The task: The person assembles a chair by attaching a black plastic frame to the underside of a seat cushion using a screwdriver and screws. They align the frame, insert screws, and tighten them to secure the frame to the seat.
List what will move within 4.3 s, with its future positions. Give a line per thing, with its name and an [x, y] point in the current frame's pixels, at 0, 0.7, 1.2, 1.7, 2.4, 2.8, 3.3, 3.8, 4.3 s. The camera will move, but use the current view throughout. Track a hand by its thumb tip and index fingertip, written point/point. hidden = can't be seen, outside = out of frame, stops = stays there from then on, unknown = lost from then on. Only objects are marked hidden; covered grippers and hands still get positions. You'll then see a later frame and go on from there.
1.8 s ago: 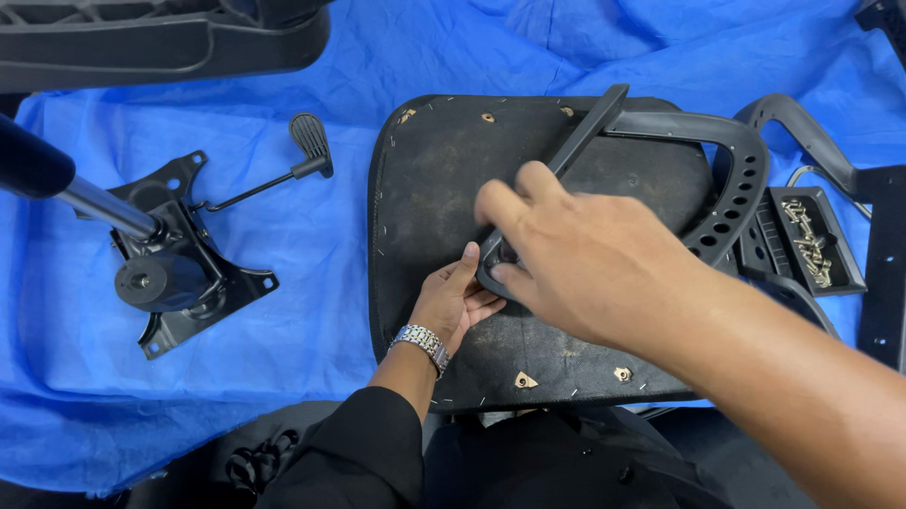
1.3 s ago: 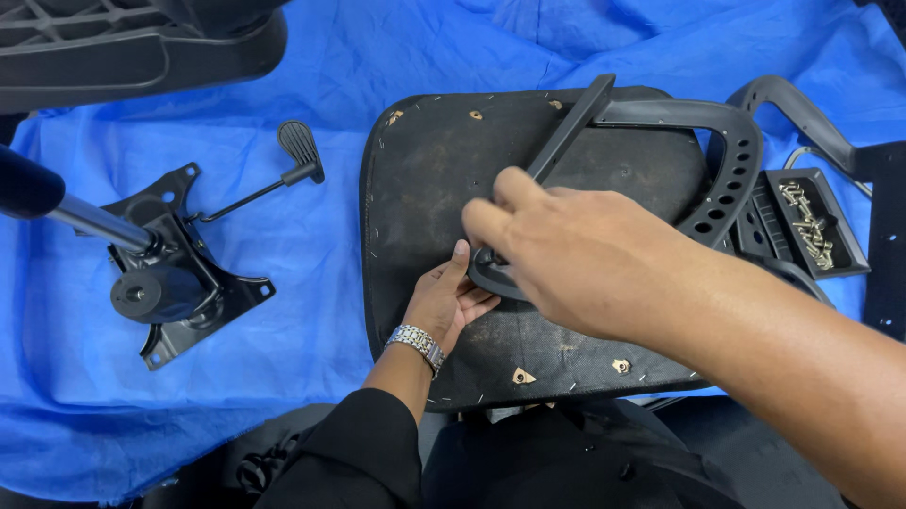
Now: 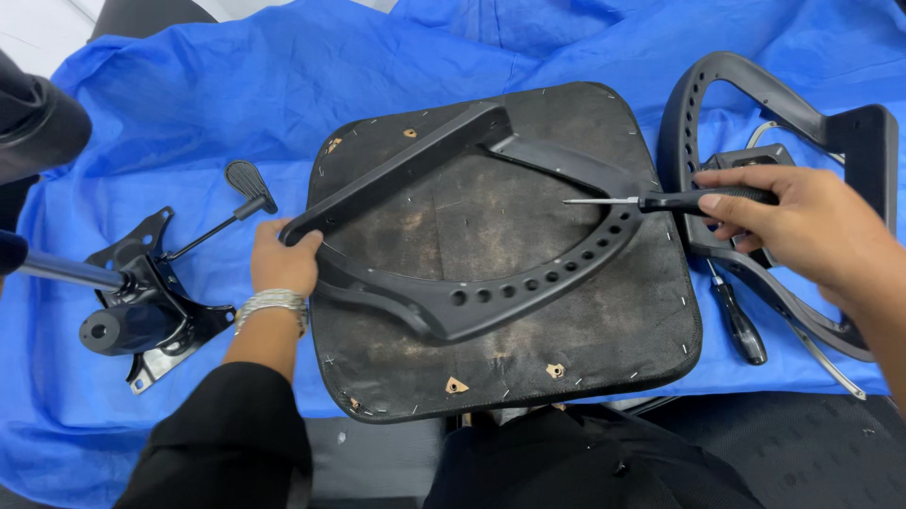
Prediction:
black plastic armrest frame with holes: [531, 284] [495, 304] [376, 274] [376, 274] [378, 271] [372, 272] [374, 274] [372, 274] [360, 283]
black-handled screwdriver: [665, 202] [674, 169] [564, 232] stops
small metal screw: hidden hidden hidden hidden hidden hidden hidden [675, 191] [549, 244]
left hand: [318, 230]/[293, 220] [518, 336]/[545, 288] [472, 281]/[477, 277] [550, 270]/[513, 253] [547, 271]/[511, 253] [543, 271]/[508, 253] [543, 273]/[509, 255] [533, 276]/[505, 263] [532, 313]/[509, 281]
right hand: [709, 201]/[700, 183] [697, 185]/[684, 173] [612, 263]/[604, 246] [770, 191]/[760, 184] [741, 193]/[745, 194] [744, 201]/[746, 203] [737, 200]/[747, 207] [683, 192]/[688, 189] [559, 241]/[556, 238]

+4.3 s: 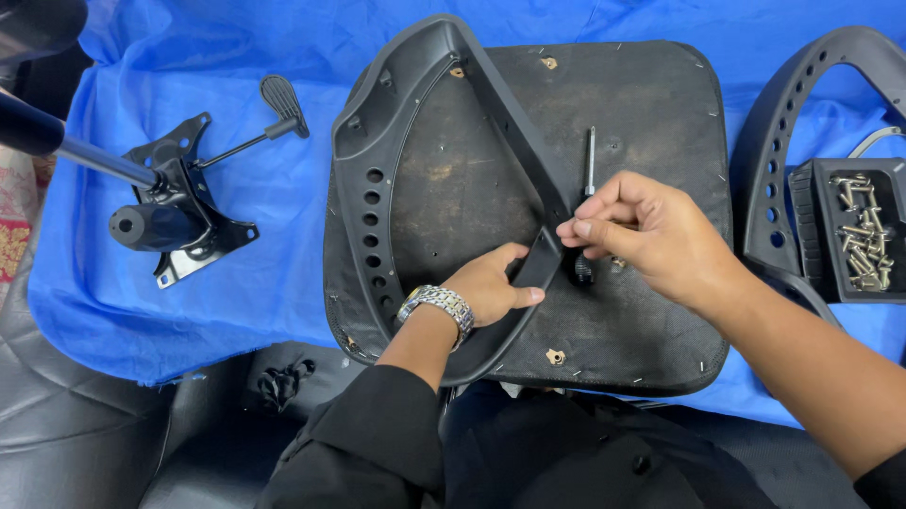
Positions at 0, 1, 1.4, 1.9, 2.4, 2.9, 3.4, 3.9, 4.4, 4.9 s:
black plastic armrest frame with holes: [371, 230] [391, 113] [392, 119] [395, 121] [396, 138] stops
black-handled screwdriver: [589, 191] hidden hidden hidden hidden [574, 234] [652, 169] [587, 189] [527, 223] [508, 240]
small metal screw: [572, 226] [484, 255] [483, 255] [495, 255] [499, 260] [497, 261] [507, 256] stops
left hand: [543, 295]/[529, 255] [439, 276]/[468, 252] [442, 281]/[468, 251] [449, 283]/[470, 257] [459, 291]/[470, 262] [490, 270]/[493, 258] [502, 259]/[499, 260] stops
right hand: [583, 225]/[583, 221] [492, 256]/[493, 258] [487, 261]/[488, 256] [500, 255]/[514, 245] [552, 214]/[578, 250] [561, 294]/[575, 269] [684, 185]/[718, 154] [618, 166]/[645, 145] [552, 208]/[569, 182] [526, 236]/[549, 196]

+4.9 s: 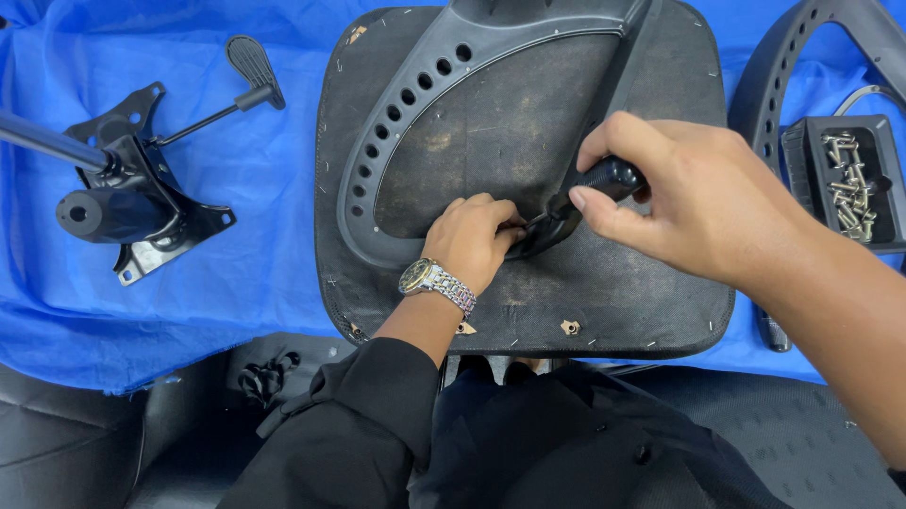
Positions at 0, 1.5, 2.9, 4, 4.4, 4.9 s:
black plastic armrest frame with holes: [401, 105] [400, 103] [411, 90] stops
black-handled screwdriver: [573, 205] [562, 206] [550, 219] stops
right hand: [580, 200]/[603, 158] [575, 198]/[607, 167] [571, 246]/[571, 198] [573, 213]/[594, 192] [554, 227]/[584, 205] [556, 215]/[572, 204]

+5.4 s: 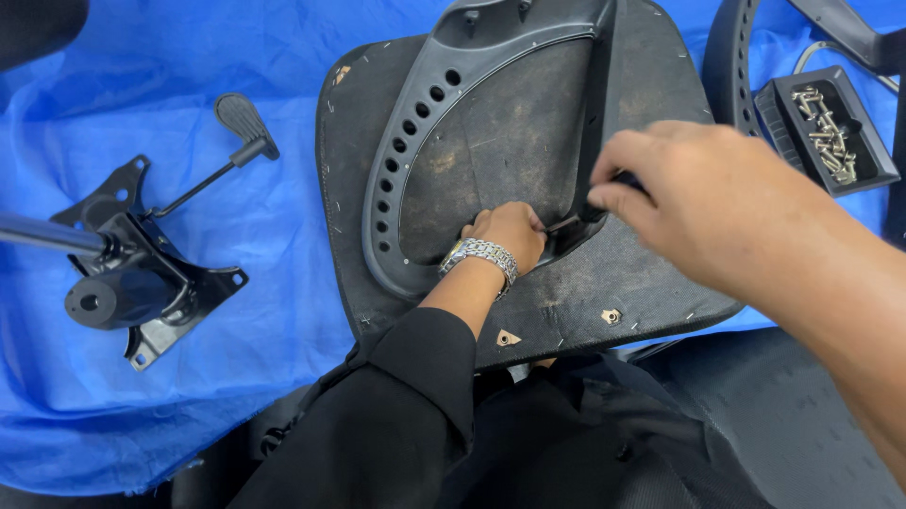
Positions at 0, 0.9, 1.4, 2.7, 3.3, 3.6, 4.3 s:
black plastic armrest frame with holes: [415, 119] [415, 118] [414, 118] [412, 119] [417, 110] [433, 103] [750, 24]
black-handled screwdriver: [589, 212] [585, 211] [595, 211] [593, 206] [713, 109] [635, 178] [651, 159]
left hand: [544, 238]/[541, 237] [543, 236]/[542, 236] [544, 235]/[542, 235] [543, 234]/[540, 236] [536, 233]/[533, 231] [540, 229]/[523, 238] [699, 184]/[682, 182]
right hand: [602, 197]/[614, 182] [610, 214]/[608, 194] [622, 225]/[611, 188] [609, 195]/[609, 161] [764, 80]/[774, 84] [654, 239]/[649, 205] [759, 129]/[716, 168]

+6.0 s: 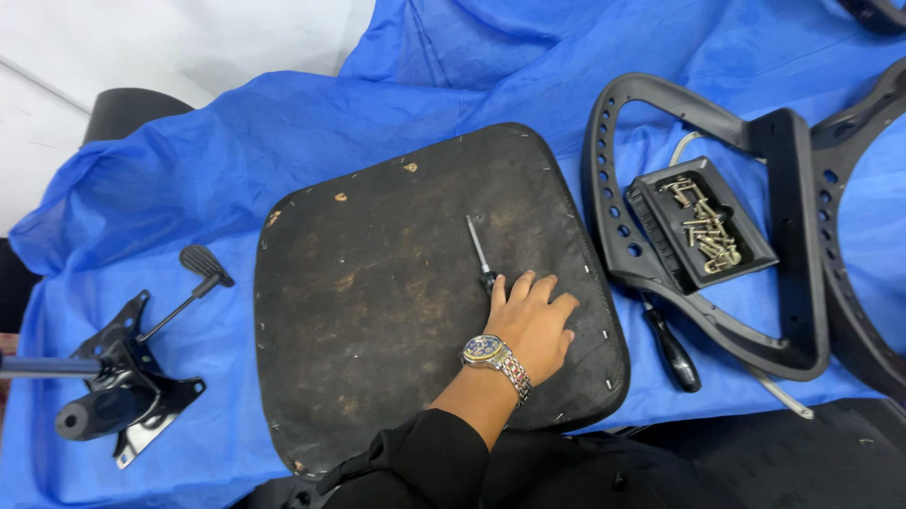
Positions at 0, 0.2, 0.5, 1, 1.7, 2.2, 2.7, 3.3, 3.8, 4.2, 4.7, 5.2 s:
black plastic armrest frame with holes: [609, 202] [609, 202] [609, 202] [611, 204] [584, 204] [318, 160] [355, 194] [375, 227] [338, 243] [377, 232] [391, 226] [399, 220]
black-handled screwdriver: [487, 277] [487, 277] [487, 277] [487, 277] [487, 277] [487, 277] [487, 277] [520, 236] [552, 255] stops
black tray of screws: [701, 225] [701, 225] [701, 225] [701, 225] [701, 225] [701, 225] [701, 225] [701, 225] [701, 225] [691, 223] [673, 205] [637, 209]
left hand: [569, 336]/[573, 303] [573, 334]/[574, 304] [568, 333]/[570, 306] [563, 321]/[568, 306] [573, 292]/[550, 258] [264, 266]/[276, 268] [252, 313]/[249, 319] [277, 322]/[290, 327] [362, 324]/[351, 293] [533, 331]/[532, 320] [538, 323]/[529, 311] [546, 322]/[536, 314]
right hand: [828, 225]/[850, 213] [764, 249]/[783, 219] [633, 284]/[643, 250] [663, 302]/[670, 284] [636, 324]/[639, 294] [444, 222]/[433, 179] [453, 213]/[442, 218] [522, 262]/[527, 220] [593, 261]/[598, 244] [699, 277]/[749, 235] [660, 253]/[726, 187] [669, 228]/[698, 190]

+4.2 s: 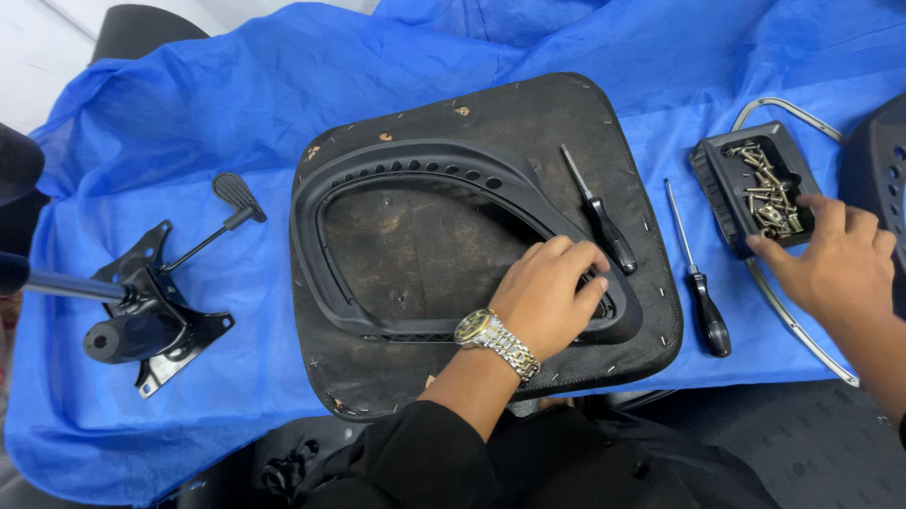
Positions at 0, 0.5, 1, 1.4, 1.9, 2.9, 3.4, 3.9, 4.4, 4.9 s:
black plastic armrest frame with holes: [442, 168] [454, 164] [459, 160] [456, 163] [454, 166] [453, 167] [446, 166] [446, 166] [410, 168] [463, 170]
black tray of screws: [760, 189] [740, 169] [709, 169] stops
curved silver trim strip: [746, 112] [746, 112] [746, 112] [746, 112] [746, 112] [765, 103] [490, 132] [397, 147] [390, 190] [439, 166]
left hand: [602, 285]/[600, 274] [606, 278]/[594, 265] [612, 277]/[599, 270] [633, 288]/[598, 268] [631, 290]/[603, 271] [611, 279]/[593, 257] [489, 190]/[516, 179] [283, 243]/[304, 247] [357, 282]/[329, 242] [349, 271]/[341, 260]
right hand: [755, 248]/[817, 207] [716, 221]/[800, 154] [737, 192]/[773, 155] [771, 259]/[786, 259] [754, 255]/[771, 259] [761, 187]/[760, 171] [605, 232]/[588, 201] [558, 174]/[545, 181] [469, 198]/[458, 171] [411, 299]/[424, 279]

